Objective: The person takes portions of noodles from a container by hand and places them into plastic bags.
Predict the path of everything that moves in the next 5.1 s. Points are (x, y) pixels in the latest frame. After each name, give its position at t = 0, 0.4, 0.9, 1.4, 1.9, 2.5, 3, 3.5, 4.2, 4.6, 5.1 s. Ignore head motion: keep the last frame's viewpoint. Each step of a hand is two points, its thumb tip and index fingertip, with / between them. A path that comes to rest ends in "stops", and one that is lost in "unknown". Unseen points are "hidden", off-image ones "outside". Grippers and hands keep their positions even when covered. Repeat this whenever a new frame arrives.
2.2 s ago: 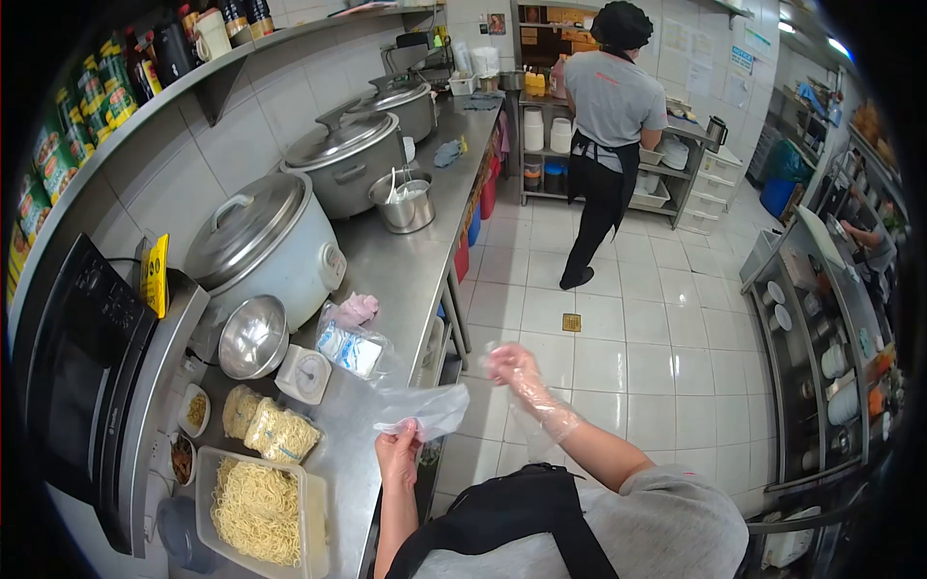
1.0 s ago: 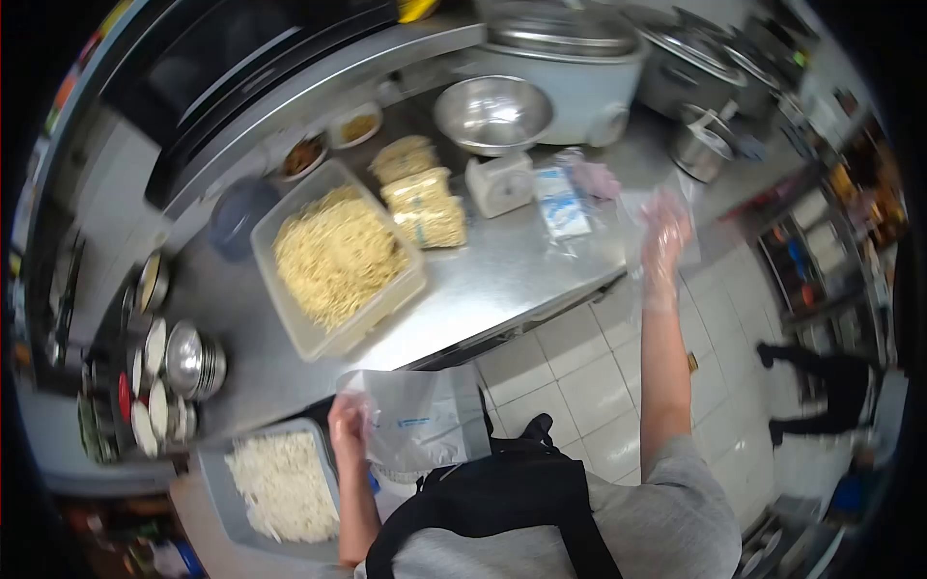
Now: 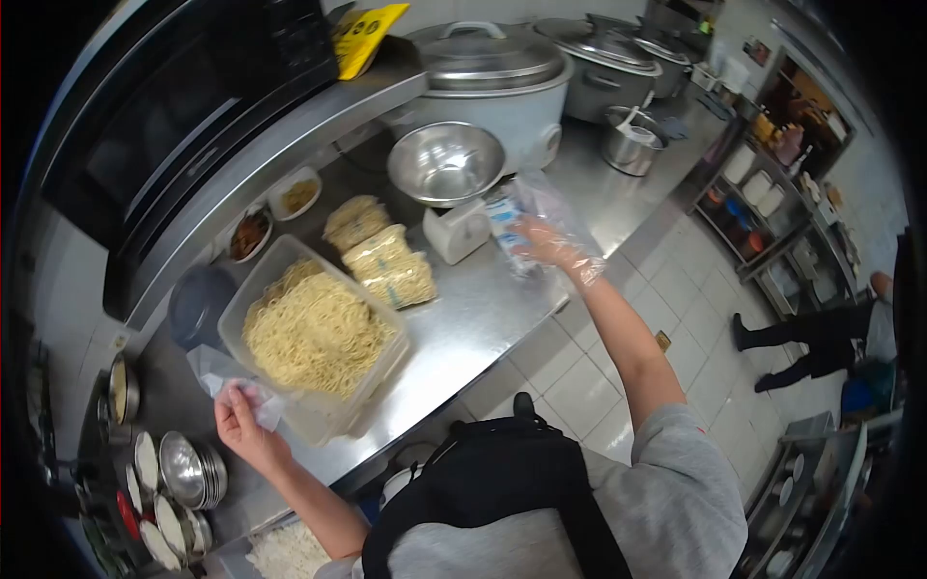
clear plastic bag with blue print: (249, 388) (280, 382) (288, 390) (265, 427) (212, 441) (381, 327) (571, 277) (551, 338) (490, 330) (533, 304) (552, 274)
left hand: (232, 391)/(237, 384) (249, 394)/(249, 388) (253, 418)/(258, 419) (224, 475)/(221, 459) (211, 451)/(210, 434) (326, 376)/(301, 348) (517, 314)/(514, 300) (542, 337)/(534, 340) (472, 332)/(466, 344) (536, 305)/(531, 313) (552, 275)/(542, 275)
right hand: (515, 250)/(509, 224) (573, 198)/(594, 175) (587, 180)/(594, 173) (581, 161)/(582, 150) (368, 401)/(365, 386) (418, 271)/(413, 276) (641, 268)/(629, 265) (563, 322)/(564, 316) (572, 258)/(572, 262) (717, 112)/(707, 104) (643, 207)/(628, 201)

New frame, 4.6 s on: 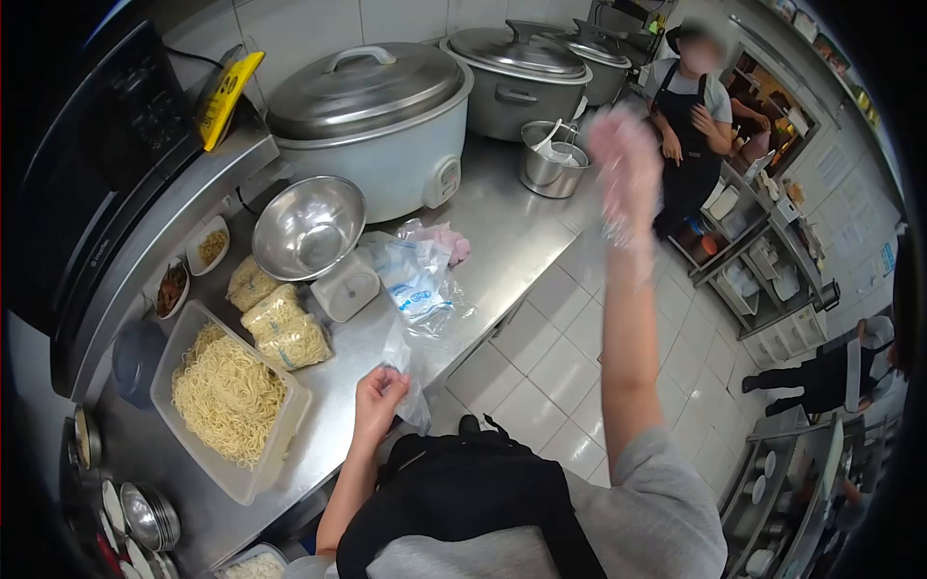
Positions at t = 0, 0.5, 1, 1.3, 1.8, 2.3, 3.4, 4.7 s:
clear plastic bag with blue print: (406, 376) (420, 347) (389, 332) (362, 350) (353, 386) (144, 455) outside outside
left hand: (409, 378)/(404, 386) (420, 348)/(408, 349) (363, 354)/(355, 351) (340, 365)/(347, 355) (335, 426)/(336, 401) (167, 496)/(139, 487) outside outside
right hand: (630, 129)/(618, 119) (548, 246)/(531, 240) (416, 322)/(426, 323) (378, 337)/(391, 332) (367, 342)/(369, 340) (283, 463)/(285, 432) (207, 381)/(184, 368) (237, 396)/(207, 379)

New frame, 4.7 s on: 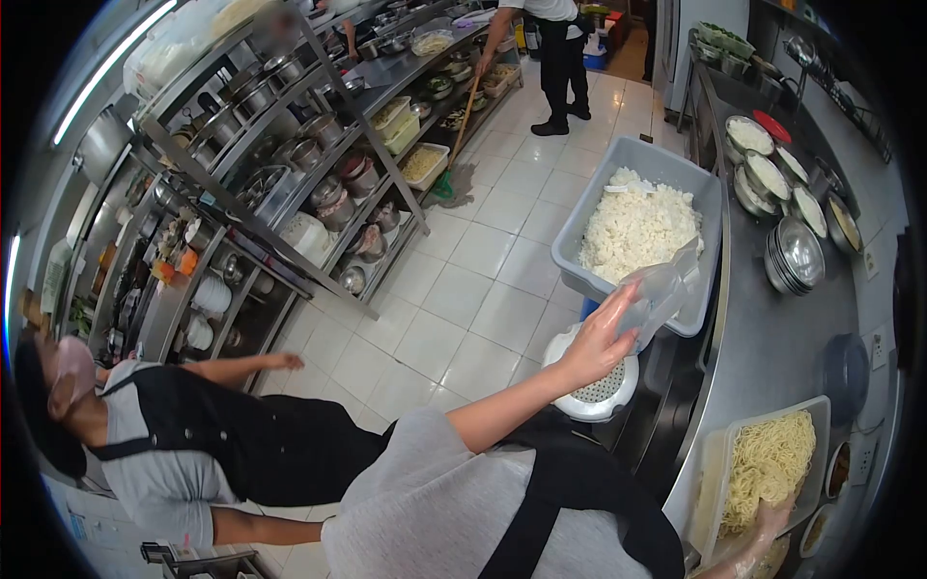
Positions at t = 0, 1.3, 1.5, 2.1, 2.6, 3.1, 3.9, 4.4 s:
clear plastic bag with blue print: (662, 292) (667, 291) (701, 306) (710, 310) (734, 332) (732, 341) (730, 354) (707, 334)
bunch of loose yellow noodles: (768, 470) (776, 475) (767, 467) (782, 465) (777, 477) (774, 478) (802, 488) (765, 477)
left hand: (627, 333)/(636, 277) (644, 329)/(662, 277) (669, 337)/(693, 285) (681, 335)/(706, 293) (703, 354)/(734, 311) unknown
right hand: (763, 498)/(792, 485) (786, 512)/(800, 504) (791, 460)/(813, 455) (804, 480)/(831, 457) (798, 493)/(814, 468) (808, 490)/(827, 478) (831, 497)/(848, 480) (767, 492)/(802, 497)

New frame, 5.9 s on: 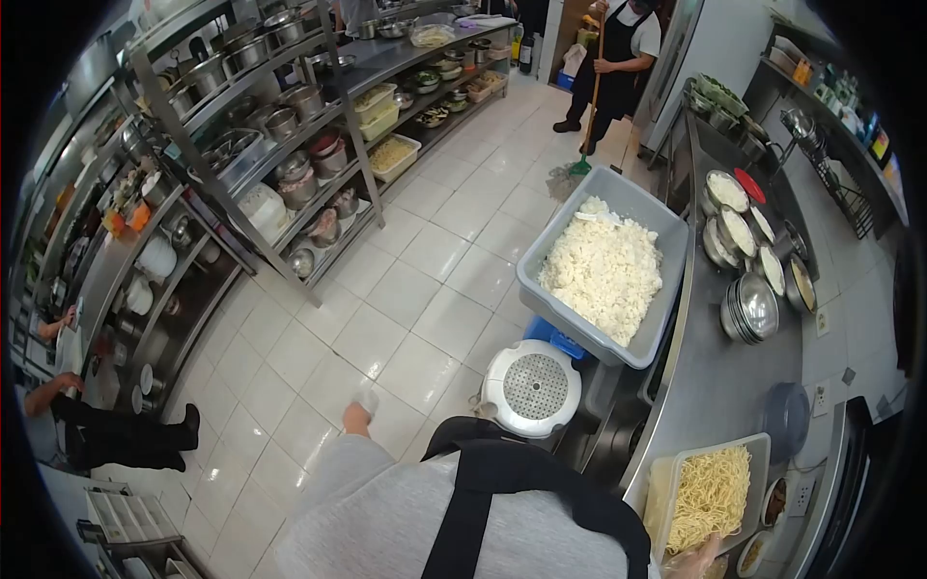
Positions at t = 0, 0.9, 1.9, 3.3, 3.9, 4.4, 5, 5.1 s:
clear plastic bag with blue print: (366, 401) (429, 360) (453, 363) (473, 369) (455, 371) (502, 366) (501, 375) (513, 378)
left hand: (374, 401)/(365, 406) (422, 369)/(419, 361) (441, 374)/(441, 356) (460, 376)/(462, 363) (445, 381)/(445, 368) (486, 371)/(495, 354) (483, 381)/(490, 369) (495, 382)/(504, 368)
right hand: (704, 532)/(718, 526) (722, 506)/(738, 489) (732, 519)/(744, 512) (704, 531)/(729, 529) (681, 531)/(711, 518) (722, 530)/(732, 532) (691, 533)/(723, 520) (720, 533)/(733, 525)

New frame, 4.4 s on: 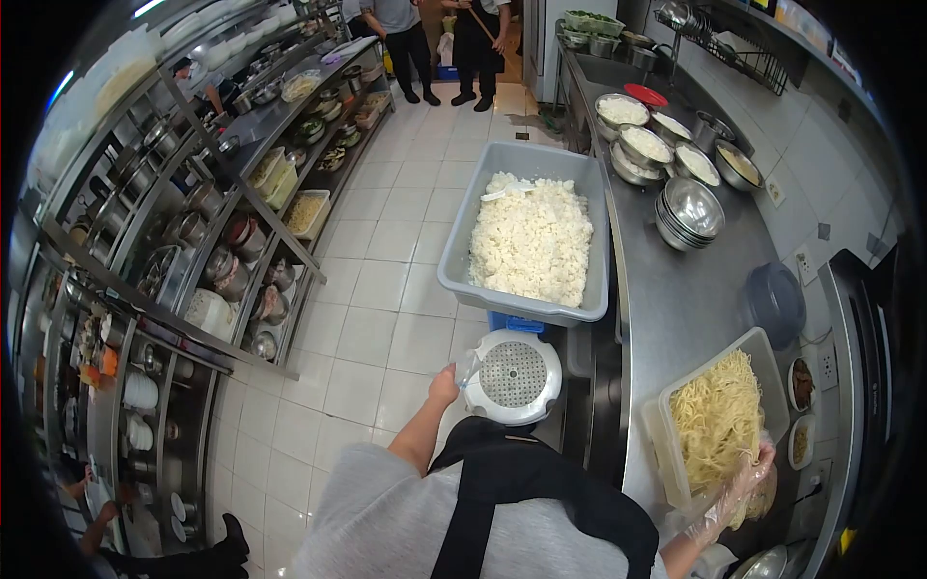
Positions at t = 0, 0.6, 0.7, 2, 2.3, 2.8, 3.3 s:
clear plastic bag with blue print: (463, 371) (467, 380) (478, 378) (564, 377) (559, 368) (554, 367) (595, 415)
left hand: (451, 381)/(452, 362) (452, 392)/(455, 378) (463, 388)/(467, 372) (540, 376)/(565, 363) (535, 370)/(559, 354) (528, 370)/(554, 350) (562, 420)/(593, 398)
right hand: (745, 446)/(757, 444) (715, 459)/(745, 432) (743, 451)/(757, 436) (749, 382)/(765, 385) (735, 381)/(748, 367) (737, 405)/(750, 368) (754, 418)/(766, 399)

